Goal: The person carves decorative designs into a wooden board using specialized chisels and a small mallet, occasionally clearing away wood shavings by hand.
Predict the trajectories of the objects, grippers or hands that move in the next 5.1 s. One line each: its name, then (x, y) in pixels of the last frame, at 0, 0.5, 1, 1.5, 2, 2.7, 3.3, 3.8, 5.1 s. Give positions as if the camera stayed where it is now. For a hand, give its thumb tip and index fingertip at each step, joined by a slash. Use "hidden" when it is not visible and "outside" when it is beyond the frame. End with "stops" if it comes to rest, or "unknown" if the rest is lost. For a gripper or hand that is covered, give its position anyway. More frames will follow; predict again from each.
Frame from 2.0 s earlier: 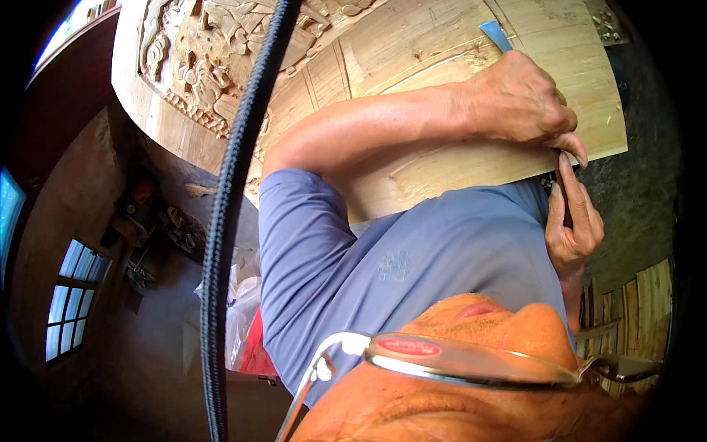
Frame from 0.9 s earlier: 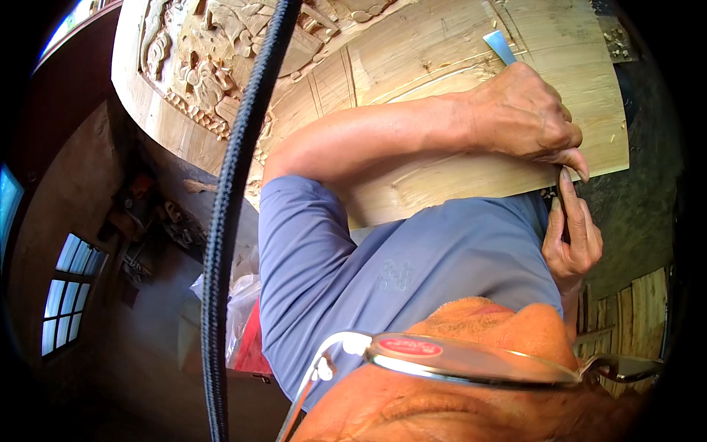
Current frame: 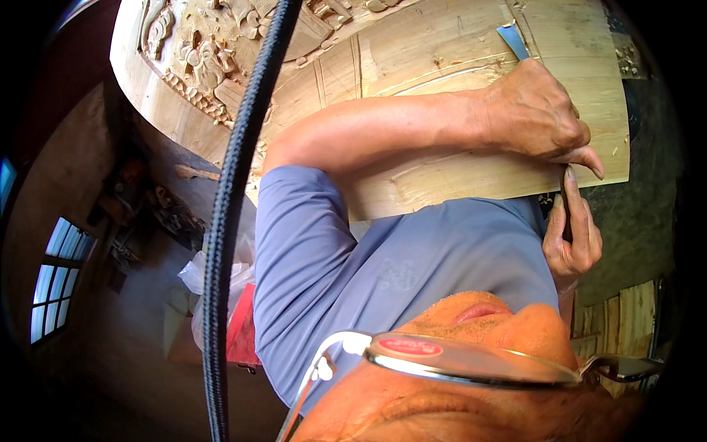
flat chisel with wooden handle: (549, 122) (551, 123) (538, 107) (536, 93) (553, 138) (549, 130) (543, 114) (540, 104) (548, 135)
left hand: (588, 178)/(549, 134) (592, 168)/(547, 129) (589, 145)/(540, 116) (589, 136)/(545, 110) (572, 186)/(550, 144) (577, 178)/(551, 137) (588, 153)/(547, 122) (579, 119)/(543, 103) (572, 182)/(546, 140)
right hand: (565, 192)/(571, 174) (563, 185)/(570, 166) (551, 173)/(560, 154) (551, 160)/(558, 141) (562, 198)/(571, 178) (564, 197)/(572, 174) (557, 179)/(565, 158) (548, 158)/(555, 137) (562, 194)/(566, 173)

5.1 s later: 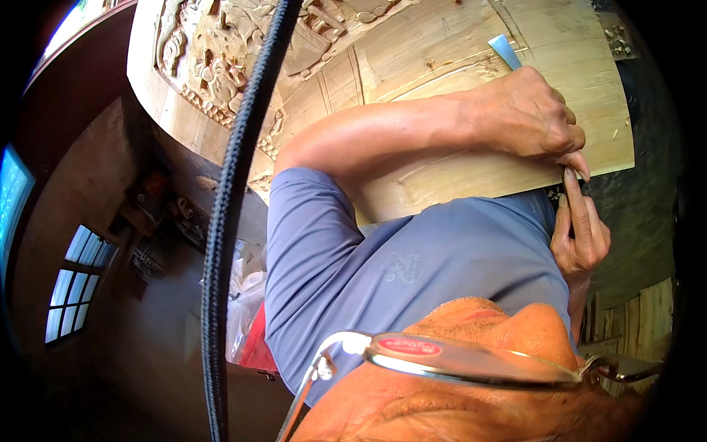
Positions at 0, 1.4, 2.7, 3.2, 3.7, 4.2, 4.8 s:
flat chisel with wooden handle: (550, 130) (545, 127) (543, 122) (535, 106) (550, 136) stops
left hand: (578, 177)/(549, 136) (585, 173)/(546, 138) (589, 164)/(545, 132) (589, 149)/(543, 120) (579, 184)/(553, 145) (580, 178)/(547, 139) (578, 177)/(549, 139)
right hand: (569, 191)/(570, 167) (566, 192)/(566, 171) (564, 189)/(564, 166) (557, 171)/(557, 150) (568, 200)/(573, 175) (562, 194)/(567, 173) (568, 197)/(571, 173)

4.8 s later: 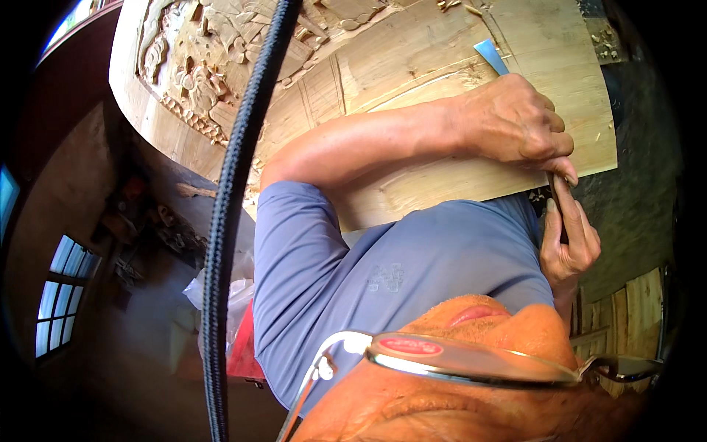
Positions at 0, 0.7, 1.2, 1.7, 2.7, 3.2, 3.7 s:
flat chisel with wooden handle: (535, 135) (537, 136) (537, 133) (522, 103) (536, 126) (527, 114) (537, 128)
left hand: (565, 177)/(536, 140) (566, 186)/(539, 144) (570, 176)/(538, 138) (566, 132)/(524, 109) (566, 167)/(537, 132) (568, 153)/(534, 123) (569, 170)/(539, 133)
right hand: (555, 196)/(558, 173) (555, 201)/(560, 177) (553, 194)/(559, 174) (541, 164)/(541, 141) (553, 187)/(558, 163) (548, 173)/(551, 152) (556, 189)/(560, 166)

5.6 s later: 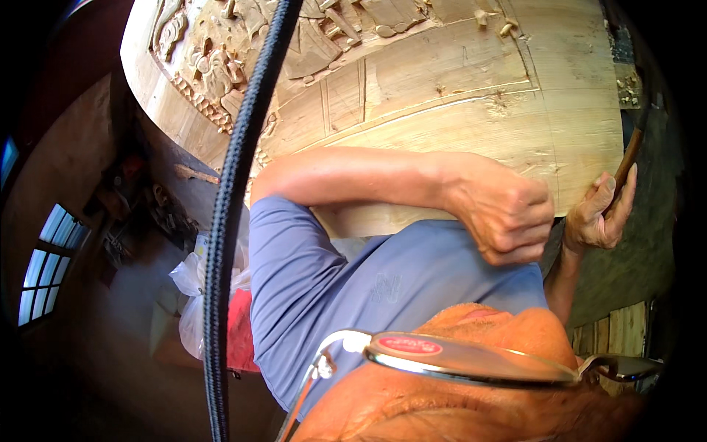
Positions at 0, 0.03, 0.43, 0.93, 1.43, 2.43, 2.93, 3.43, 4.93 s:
flat chisel with wooden handle: (637, 133) (637, 132) (609, 113) (524, 150) (526, 147) (524, 140) (529, 145) (528, 145) (536, 132)
left hand: (528, 234)/(520, 218) (526, 233)/(517, 215) (513, 181)/(499, 156) (537, 190)/(525, 154) (550, 195)/(522, 153) (559, 183)/(523, 149) (564, 174)/(524, 145) (564, 182)/(525, 153) (574, 168)/(534, 140)
right hand: (615, 176)/(629, 164) (614, 176)/(628, 164) (593, 165)/(606, 149) (542, 201)/(543, 180) (540, 202)/(543, 181) (542, 198)/(543, 178) (542, 191)/(544, 172) (545, 202)/(547, 183) (550, 194)/(553, 174)

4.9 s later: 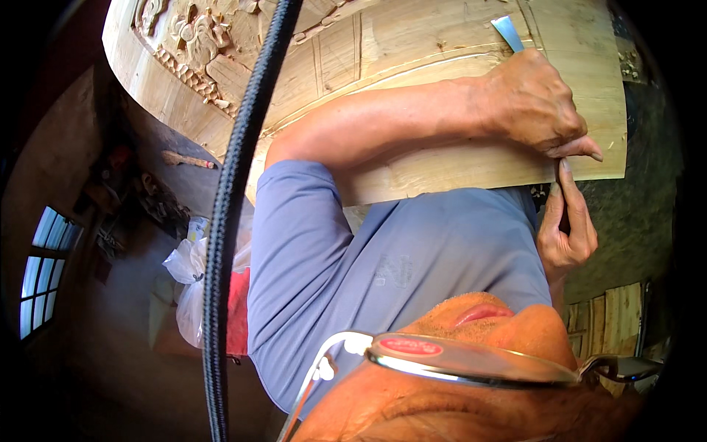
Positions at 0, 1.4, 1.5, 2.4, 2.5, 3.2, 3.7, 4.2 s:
flat chisel with wooden handle: (547, 115) (544, 105) (541, 104) (555, 169) (564, 173) (495, 143) (420, 120) (413, 112)
left hand: (585, 155)/(545, 123) (583, 146)/(541, 113) (580, 143)/(538, 112) (560, 212)/(551, 170) (565, 199)/(561, 170) (509, 170)/(515, 68) (456, 184)/(479, 120) (448, 165)/(464, 125)
right hand: (561, 180)/(565, 160) (551, 168)/(557, 151) (549, 167)/(555, 149) (571, 218)/(575, 191) (581, 240)/(587, 205) (553, 109)/(558, 96) (377, 156)/(403, 131) (349, 174)/(384, 133)

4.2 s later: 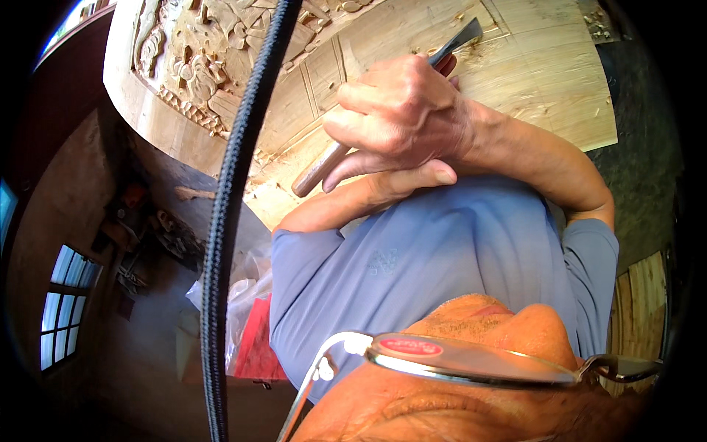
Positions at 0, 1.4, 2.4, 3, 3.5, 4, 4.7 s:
flat chisel with wooden handle: (392, 104) (387, 115) (400, 119) (410, 127) (418, 108) (564, 91) (628, 115)
left hand: (440, 153)/(452, 115) (377, 123)/(412, 117) (427, 171)/(447, 158) (437, 187)/(453, 171) (460, 183)/(470, 161) (461, 86)/(443, 41) (430, 43)/(425, 25)
right hand: (342, 173)/(368, 128) (337, 188)/(367, 136) (356, 190)/(389, 140) (362, 206)/(401, 148) (372, 181)/(407, 127) (534, 72)/(556, 81) (667, 153)/(642, 91)

